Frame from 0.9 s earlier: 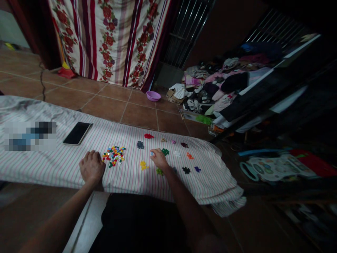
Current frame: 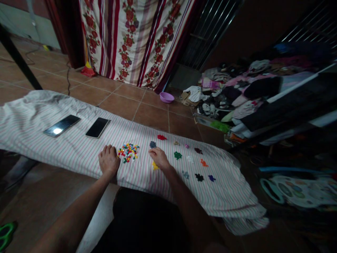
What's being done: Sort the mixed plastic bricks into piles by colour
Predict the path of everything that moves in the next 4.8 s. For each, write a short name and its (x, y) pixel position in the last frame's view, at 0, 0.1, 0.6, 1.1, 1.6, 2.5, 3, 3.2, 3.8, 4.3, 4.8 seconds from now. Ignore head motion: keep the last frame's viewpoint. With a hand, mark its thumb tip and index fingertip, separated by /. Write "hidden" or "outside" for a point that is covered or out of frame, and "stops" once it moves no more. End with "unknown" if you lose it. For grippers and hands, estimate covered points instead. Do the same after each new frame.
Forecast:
small light blue brick: hidden hidden hidden (136, 147) (139, 148) (165, 154) stops
right hand: (151, 153)/(148, 153) (146, 152)/(142, 152) (138, 150)/(136, 148) (136, 150)/(136, 148) (141, 151)/(139, 150) (166, 158)/(163, 156) (166, 160)/(162, 154) (167, 160)/(161, 154) (165, 159)/(162, 155) stops

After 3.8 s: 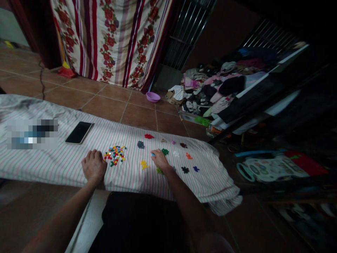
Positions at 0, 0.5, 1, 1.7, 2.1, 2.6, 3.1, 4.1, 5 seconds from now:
small green brick: hidden hidden hidden hidden (167, 150) (168, 150) (162, 152) (126, 147) hidden
right hand: (153, 157)/(150, 153) (154, 157)/(151, 155) (153, 157)/(151, 155) (164, 155)/(167, 149) (163, 155)/(166, 150) (165, 155)/(166, 149) (162, 155)/(160, 150) (130, 152)/(127, 149) (124, 152)/(120, 151)

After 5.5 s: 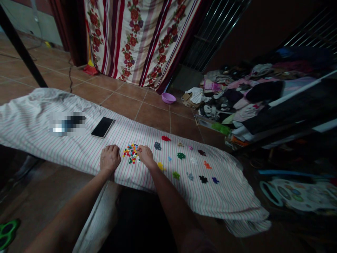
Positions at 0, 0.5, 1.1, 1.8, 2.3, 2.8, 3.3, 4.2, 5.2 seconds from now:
small light blue brick: (138, 148) (138, 148) (143, 149) (165, 155) (171, 157) stops
right hand: (139, 152)/(136, 151) (139, 151)/(137, 150) (144, 151)/(142, 150) (168, 157)/(163, 154) (174, 161)/(170, 156) (173, 161)/(168, 156) (171, 162)/(167, 156) stops

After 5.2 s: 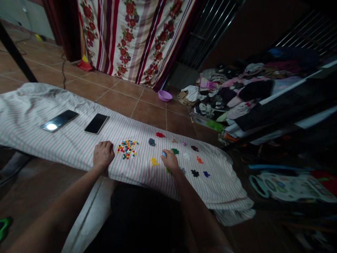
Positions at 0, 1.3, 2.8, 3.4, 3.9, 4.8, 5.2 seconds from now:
small light blue brick: hidden hidden (131, 142) (139, 145) (160, 150) (163, 153) (164, 153)
right hand: (163, 156)/(162, 152) (134, 145)/(130, 145) (131, 146)/(131, 146) (142, 150)/(139, 147) (162, 153)/(158, 150) (164, 157)/(161, 152) (163, 156)/(162, 152)

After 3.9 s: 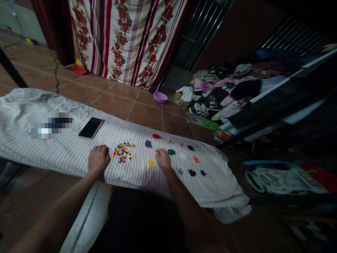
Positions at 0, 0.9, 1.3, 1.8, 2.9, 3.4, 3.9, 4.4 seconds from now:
right hand: (158, 154)/(155, 152) (160, 158)/(158, 154) (160, 158)/(159, 154) (150, 153)/(147, 153) (124, 152)/(121, 151) (123, 151)/(121, 152) (123, 150)/(122, 150) (128, 153)/(125, 150)

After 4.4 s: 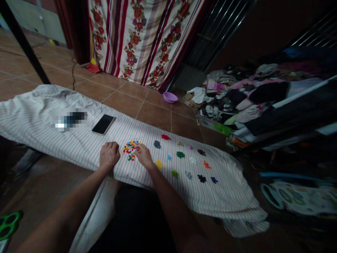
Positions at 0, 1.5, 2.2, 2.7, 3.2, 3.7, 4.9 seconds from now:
small light blue brick: (135, 148) (170, 156) (169, 156) stops
right hand: (137, 152)/(134, 149) (173, 159)/(169, 156) (169, 160)/(167, 155) stops

